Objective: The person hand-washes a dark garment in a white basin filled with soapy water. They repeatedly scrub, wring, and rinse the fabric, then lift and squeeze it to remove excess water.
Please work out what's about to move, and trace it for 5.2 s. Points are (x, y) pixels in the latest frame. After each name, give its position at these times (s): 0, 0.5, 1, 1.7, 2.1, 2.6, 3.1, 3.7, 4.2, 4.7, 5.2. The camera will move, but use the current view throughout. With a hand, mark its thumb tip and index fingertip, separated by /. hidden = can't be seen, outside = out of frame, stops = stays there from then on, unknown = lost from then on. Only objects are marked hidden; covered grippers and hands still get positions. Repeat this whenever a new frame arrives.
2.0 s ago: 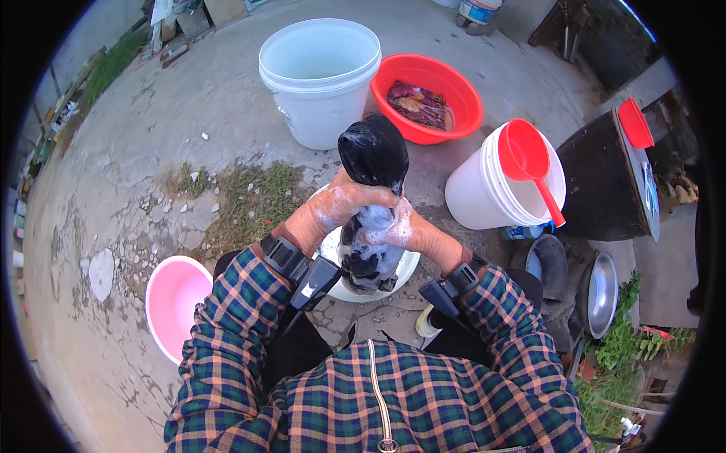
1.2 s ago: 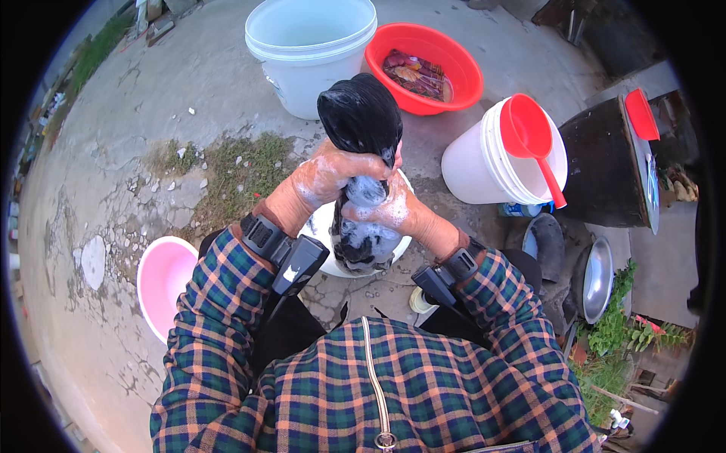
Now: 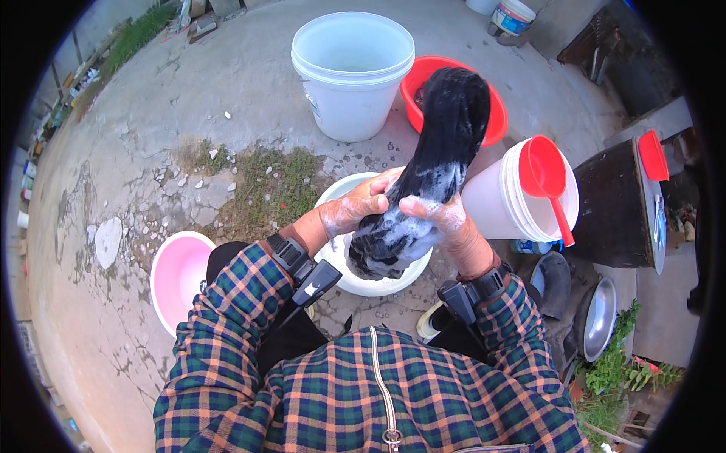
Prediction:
black garment: (428, 176) (428, 160) (406, 161) (384, 143) (363, 137) (380, 137) (393, 145) (404, 157) (404, 151) (409, 162) (435, 164)
left hand: (384, 207)/(419, 177) (409, 248)/(416, 222) (412, 225)/(410, 202) (416, 200)/(405, 171) (401, 168)/(396, 154) (408, 169)/(407, 150) (404, 179)/(416, 161) (409, 188)/(426, 161) (419, 177)/(431, 158) (418, 185)/(441, 176) (421, 206)/(438, 176)
right hand: (405, 208)/(389, 182) (402, 177)/(404, 168) (386, 183)/(396, 161) (375, 168)/(401, 139) (381, 216)/(412, 151) (383, 188)/(408, 160) (385, 209)/(387, 175) (393, 219)/(393, 184) (399, 212)/(398, 183) (396, 224)/(396, 179) (417, 187)/(418, 167)

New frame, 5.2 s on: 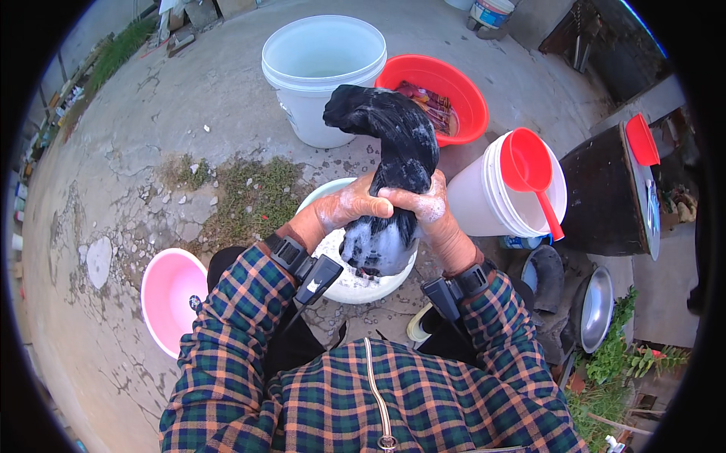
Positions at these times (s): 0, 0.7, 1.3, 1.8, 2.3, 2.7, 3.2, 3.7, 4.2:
black garment: (405, 168) (401, 164) (380, 162) (358, 140) (343, 144) (348, 141) (352, 142) (327, 131) (347, 137)
left hand: (391, 213)/(411, 179) (403, 242)/(407, 208) (396, 221)/(383, 201) (405, 190)/(394, 159) (382, 172)/(379, 154) (387, 170)/(382, 149) (381, 170)/(386, 153) (374, 153)/(368, 143) (387, 162)/(387, 149)
right hand: (386, 193)/(388, 172) (380, 186)/(382, 175) (364, 183)/(377, 161) (355, 171)/(388, 133) (354, 213)/(380, 145) (355, 200)/(379, 153) (357, 206)/(357, 180) (352, 212)/(392, 148) (353, 203)/(383, 151)

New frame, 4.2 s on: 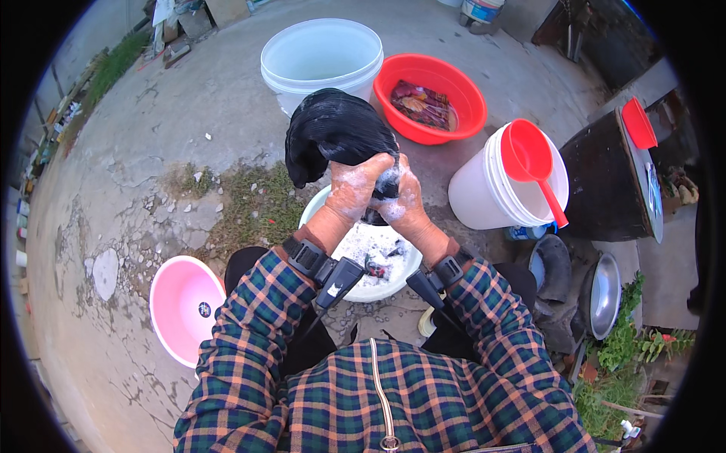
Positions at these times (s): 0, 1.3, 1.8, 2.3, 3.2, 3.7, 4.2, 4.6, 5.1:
black garment: (349, 136) (330, 135) (343, 128) (355, 132) (325, 136) (345, 130) (347, 129) (341, 126) (353, 129)
left hand: (389, 158)/(389, 145) (365, 141)/(366, 140) (371, 147)/(380, 143) (373, 151)/(393, 154) (359, 133)/(364, 136) (370, 144)/(383, 148) (365, 144)/(379, 148) (359, 141)/(374, 148) (369, 148)/(390, 157)
right hand: (358, 200)/(384, 149) (351, 195)/(389, 140) (359, 204)/(368, 162) (369, 220)/(360, 187) (367, 189)/(388, 140) (366, 204)/(372, 170) (365, 214)/(364, 183) (368, 217)/(360, 174) (369, 224)/(363, 191)

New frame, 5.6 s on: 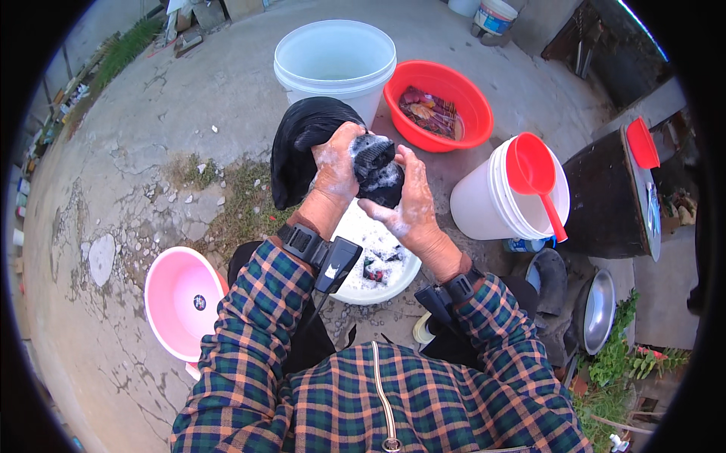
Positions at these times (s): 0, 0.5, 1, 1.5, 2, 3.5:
black garment: (316, 127) (335, 132) (357, 133) (364, 138) (363, 139) (259, 156)
left hand: (356, 125)/(363, 130) (369, 136)/(376, 141) (376, 148)/(390, 161) (381, 154)/(390, 163) (382, 154)/(391, 166) (238, 129)/(251, 129)
right hand: (362, 209)/(400, 149) (362, 200)/(386, 154) (368, 217)/(376, 183) (372, 229)/(369, 205) (370, 235)/(367, 205) (379, 225)/(376, 225)

